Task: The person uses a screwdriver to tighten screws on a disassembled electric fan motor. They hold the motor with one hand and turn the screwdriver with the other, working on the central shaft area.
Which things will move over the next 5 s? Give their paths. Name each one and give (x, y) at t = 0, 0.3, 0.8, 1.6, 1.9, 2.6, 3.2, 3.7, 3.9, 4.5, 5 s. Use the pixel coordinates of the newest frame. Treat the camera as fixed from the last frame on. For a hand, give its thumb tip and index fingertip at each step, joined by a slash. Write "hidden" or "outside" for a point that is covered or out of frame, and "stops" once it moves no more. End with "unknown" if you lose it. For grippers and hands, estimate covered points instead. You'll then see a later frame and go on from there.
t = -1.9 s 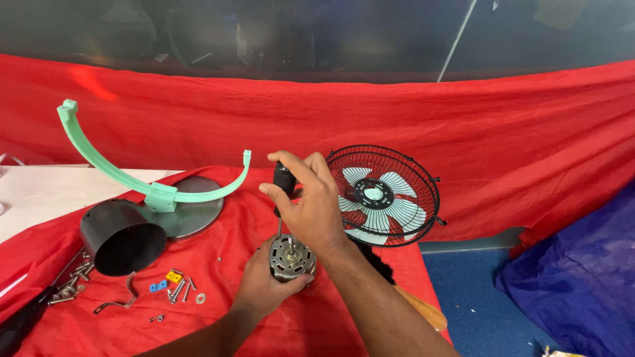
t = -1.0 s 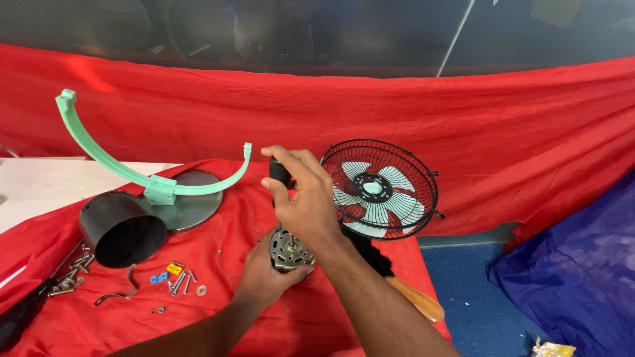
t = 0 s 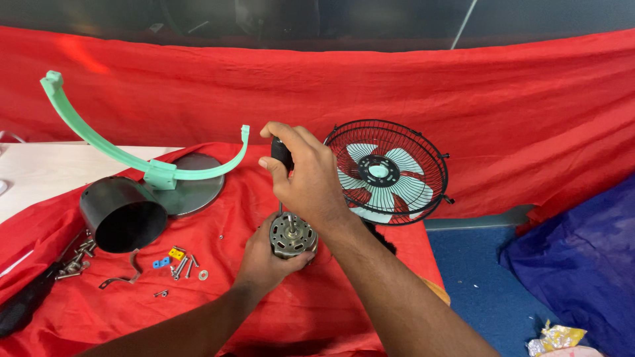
left hand: (310, 256)/(293, 221) (311, 255)/(291, 217) (311, 255)/(291, 218) (313, 254)/(292, 208) (313, 254)/(295, 212) (313, 253)/(293, 213) (312, 254)/(290, 210) (313, 251)/(294, 212) (314, 250)/(292, 212) (313, 258)/(290, 206) (315, 255)/(295, 211)
right hand: (265, 161)/(268, 132) (259, 173)/(239, 144) (261, 159)/(261, 129) (264, 152)/(267, 127) (261, 153)/(260, 131) (258, 155)/(261, 133) (260, 159)/(247, 127) (256, 163)/(258, 132) (254, 161)/(257, 132) (270, 164)/(255, 134) (259, 162)/(264, 128)

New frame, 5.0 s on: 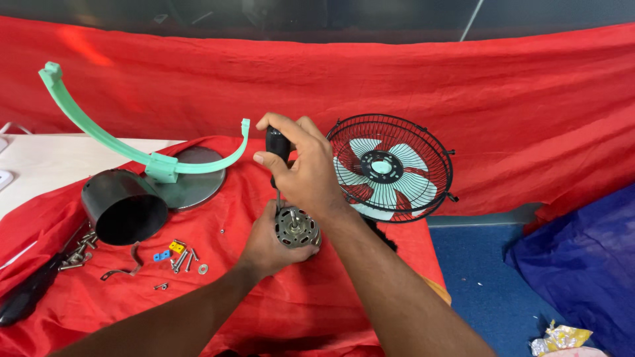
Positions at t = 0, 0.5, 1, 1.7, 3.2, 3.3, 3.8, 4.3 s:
left hand: (315, 251)/(295, 207) (317, 241)/(294, 189) (314, 226)/(309, 211) (314, 231)/(305, 202) (316, 233)/(308, 207) (316, 232)/(308, 206) (314, 231)/(311, 217) (316, 233)/(311, 211)
right hand: (256, 156)/(261, 122) (259, 158)/(243, 118) (244, 159)/(236, 126) (257, 150)/(253, 131) (261, 141)/(253, 106) (263, 147)/(247, 116) (248, 152)/(252, 127) (268, 151)/(247, 130)

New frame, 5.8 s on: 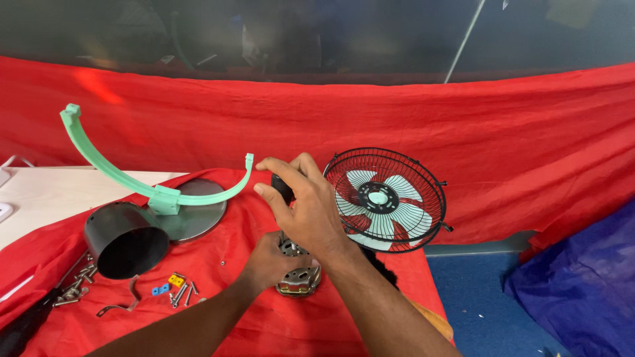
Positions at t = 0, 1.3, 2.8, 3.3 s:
right hand: (260, 190)/(264, 167) (264, 186)/(252, 166) (265, 194)/(246, 161) (248, 197)/(258, 171)

